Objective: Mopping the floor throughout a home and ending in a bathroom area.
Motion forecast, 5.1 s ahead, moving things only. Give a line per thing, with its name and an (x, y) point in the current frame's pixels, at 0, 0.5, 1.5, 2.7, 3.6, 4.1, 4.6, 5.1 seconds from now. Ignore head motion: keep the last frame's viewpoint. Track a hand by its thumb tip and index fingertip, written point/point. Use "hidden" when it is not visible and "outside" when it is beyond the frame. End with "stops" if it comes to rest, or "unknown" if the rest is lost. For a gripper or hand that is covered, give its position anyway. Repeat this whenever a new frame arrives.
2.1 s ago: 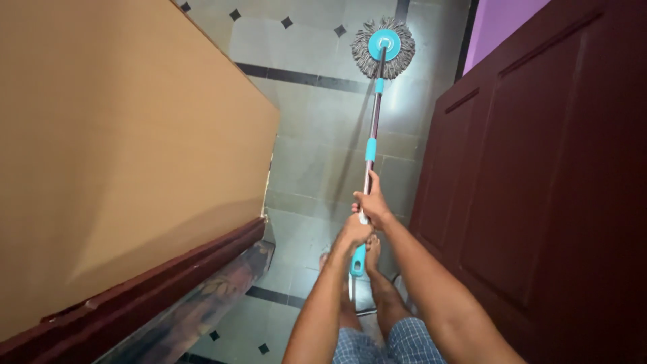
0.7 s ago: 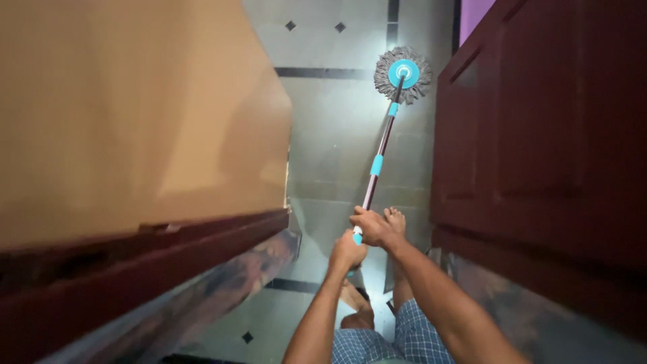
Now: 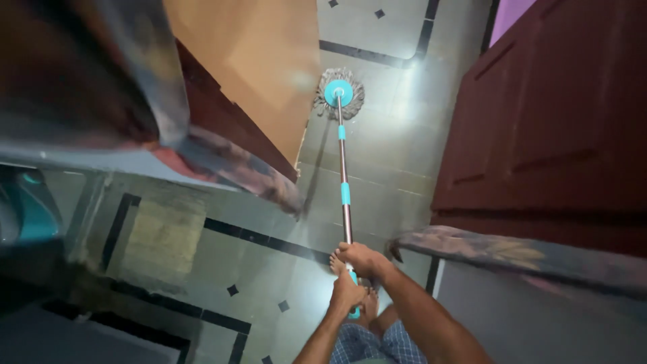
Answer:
turquoise spin mop with steel handle: (345, 192) (400, 220) (308, 310) (351, 216) outside outside outside outside
left hand: (359, 282)/(341, 261) (394, 304)/(385, 290) outside (373, 289)/(363, 259) outside outside unknown
right hand: (348, 268)/(344, 263) (385, 284)/(379, 272) outside (340, 260)/(340, 249) outside outside unknown

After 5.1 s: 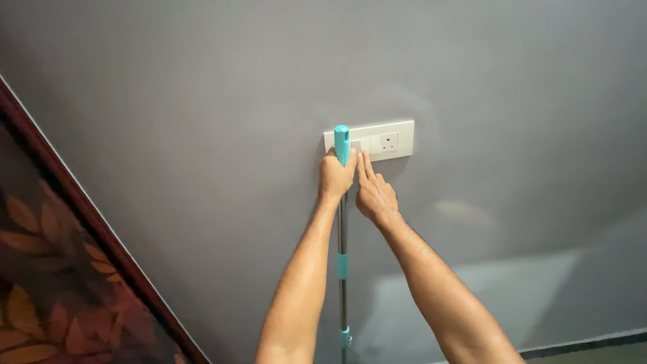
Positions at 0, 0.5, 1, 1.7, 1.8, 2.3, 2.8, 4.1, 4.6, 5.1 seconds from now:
turquoise spin mop with steel handle: (343, 265) (396, 235) (321, 290) (202, 357) (196, 352) (222, 339) (245, 363) outside outside outside
left hand: (354, 149)/(347, 151) (441, 120)/(433, 130) (311, 186)/(310, 204) (171, 268)/(171, 283) (164, 267)/(164, 281) (203, 296)/(205, 305) (236, 325)/(234, 337) outside (298, 362)/outside outside
right hand: (369, 192)/(363, 154) (433, 166)/(440, 136) (309, 214)/(299, 224) (174, 296)/(163, 299) (164, 294)/(152, 298) (193, 315)/(183, 331) outside outside outside outside

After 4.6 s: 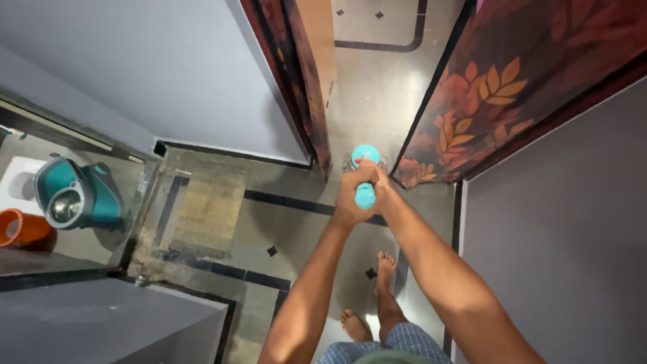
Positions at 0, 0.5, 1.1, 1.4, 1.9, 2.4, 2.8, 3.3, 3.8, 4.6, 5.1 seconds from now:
turquoise spin mop with steel handle: (365, 176) (365, 176) (366, 179) (355, 170) (349, 183) (391, 149) (396, 181) (351, 221) (400, 248) (375, 225) (342, 190)
left hand: (382, 185)/(372, 185) (360, 225)/(362, 221) (378, 225)/(378, 227) (356, 226)/(356, 227) (376, 241)/(375, 244) (407, 213)/(406, 209) (393, 249)/(392, 246) (374, 297)/(371, 295) (414, 339)/(412, 331) (375, 305)/(371, 304) (360, 261)/(357, 259)
right hand: (360, 162)/(359, 168) (357, 193)/(362, 191) (362, 193)/(363, 191) (349, 227)/(342, 218) (354, 240)/(358, 233) (387, 199)/(389, 198) (377, 230)/(381, 229) (349, 264)/(352, 270) (392, 299)/(390, 295) (365, 279)/(363, 274) (346, 244)/(344, 243)

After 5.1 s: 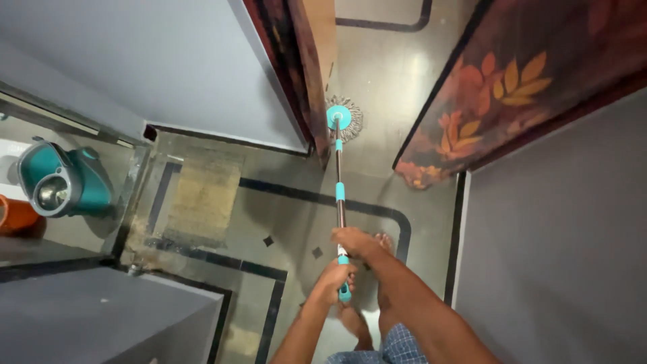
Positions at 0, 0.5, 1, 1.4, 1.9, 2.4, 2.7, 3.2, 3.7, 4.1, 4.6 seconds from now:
turquoise spin mop with steel handle: (340, 191) (363, 121) (369, 139) (343, 193) (300, 172) (290, 167) (281, 171) (294, 164) (282, 151) (216, 144) (78, 122)
left hand: (356, 266)/(354, 264) (381, 188)/(379, 188) (376, 186)/(378, 201) (317, 219)/(316, 217) (301, 178)/(295, 159) (304, 185)/(300, 182) (324, 196)/(316, 191) (331, 199)/(322, 193) (316, 207)/(307, 205) (265, 169)/(238, 165) (137, 154)/(120, 158)
right hand: (343, 246)/(340, 245) (366, 173)/(364, 167) (373, 192)/(370, 186) (328, 244)/(329, 239) (301, 189)/(279, 170) (295, 180)/(290, 173) (288, 181)/(286, 175) (300, 175)/(297, 171) (285, 169)/(284, 164) (222, 167)/(218, 164) (33, 144)/(52, 139)

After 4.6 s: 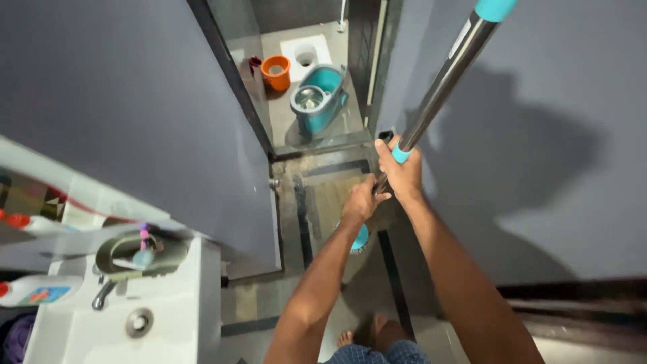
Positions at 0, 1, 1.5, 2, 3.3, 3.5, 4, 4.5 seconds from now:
turquoise spin mop with steel handle: (401, 154) outside outside outside outside outside outside outside
left hand: (389, 194)/(377, 180) (335, 1)/outside outside outside outside outside outside (331, 4)/(328, 3)
right hand: (376, 147)/(386, 156) outside outside outside outside outside outside outside

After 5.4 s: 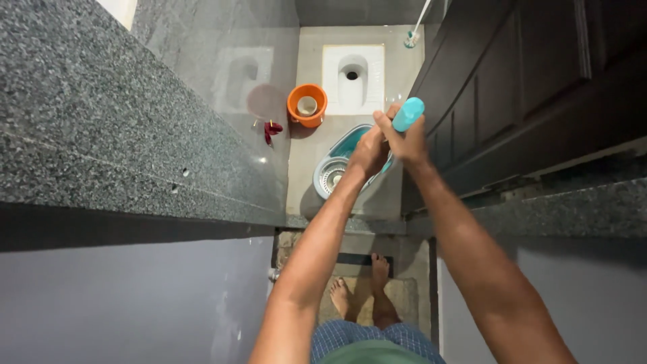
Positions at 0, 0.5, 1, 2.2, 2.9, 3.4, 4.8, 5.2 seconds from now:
turquoise spin mop with steel handle: (388, 139) (399, 120) (399, 111) (371, 144) (381, 131) (381, 127) (385, 114) (382, 109)
left hand: (392, 133)/(398, 119) (396, 127)/(404, 109) (402, 112)/(408, 95) (377, 160)/(379, 157) (384, 124)/(380, 108) (384, 111)/(377, 94) (398, 82)/(393, 66) (385, 80)/(382, 65)
right hand: (377, 115)/(390, 130) (389, 92)/(404, 109) (394, 80)/(407, 96) (369, 136)/(377, 140) (372, 116)/(379, 111) (378, 111)/(387, 92) (393, 83)/(398, 65) (388, 81)/(391, 59)

